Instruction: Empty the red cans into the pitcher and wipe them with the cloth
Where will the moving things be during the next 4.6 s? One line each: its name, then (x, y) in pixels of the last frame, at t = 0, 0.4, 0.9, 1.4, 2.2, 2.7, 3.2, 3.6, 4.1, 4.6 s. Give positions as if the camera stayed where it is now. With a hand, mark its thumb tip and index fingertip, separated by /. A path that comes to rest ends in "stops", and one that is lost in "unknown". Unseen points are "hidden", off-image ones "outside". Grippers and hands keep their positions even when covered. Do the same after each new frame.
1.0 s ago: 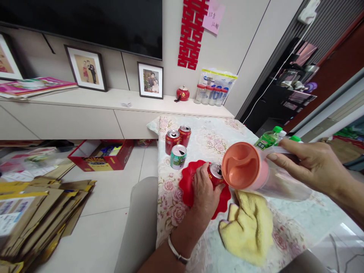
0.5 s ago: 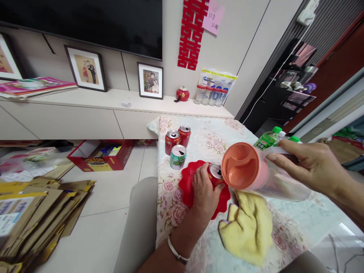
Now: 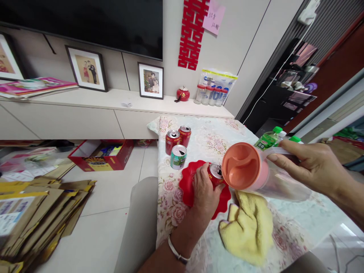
clear pitcher with orange lid: (263, 171) (262, 172) (262, 172) (276, 150) (246, 155) stops
red drink can: (216, 175) (215, 175) (215, 176) (212, 176) (210, 176) (211, 177) (211, 176) (211, 176) (223, 181) (238, 191)
yellow cloth: (248, 227) (248, 227) (248, 227) (248, 227) (248, 227) (248, 227) (243, 217) (244, 209) (237, 206) (253, 201)
left hand: (220, 182)/(209, 164) (220, 181)/(209, 164) (219, 182)/(209, 164) (214, 182)/(205, 165) (210, 183)/(203, 165) (212, 184)/(204, 165) (213, 184)/(205, 164) (214, 185)/(204, 164) (215, 171)/(222, 172) (248, 198)/(230, 173)
right hand: (271, 158)/(290, 165) (271, 158)/(289, 165) (275, 160)/(288, 168) (312, 134)/(312, 151) (272, 151)/(270, 164) (266, 194)/(263, 187) (245, 215)/(247, 197) (248, 193)/(249, 176) (240, 184)/(235, 169) (257, 178)/(243, 166)

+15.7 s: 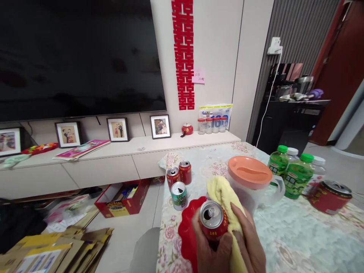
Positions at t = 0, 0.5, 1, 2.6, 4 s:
red drink can: (213, 222) (222, 229) (216, 223) hidden (212, 217)
yellow cloth: (230, 216) (240, 231) (231, 218) (241, 228) (225, 231)
right hand: (237, 227)/(230, 207) (236, 205)/(222, 201) (238, 228)/(230, 206) (243, 212)/(228, 203) (230, 216)/(221, 202)

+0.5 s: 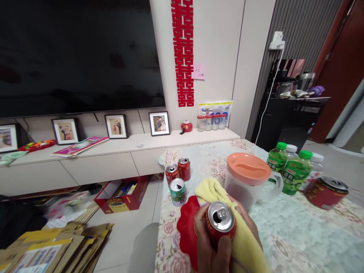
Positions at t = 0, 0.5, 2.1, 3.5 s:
red drink can: (220, 224) (214, 219) hidden (210, 213)
yellow cloth: (238, 226) (229, 214) (239, 223) (223, 227)
left hand: (218, 229)/(206, 207) (218, 222)/(206, 203) unknown
right hand: (234, 201)/(220, 197) (235, 223)/(228, 202) (240, 208)/(226, 199) (228, 212)/(219, 198)

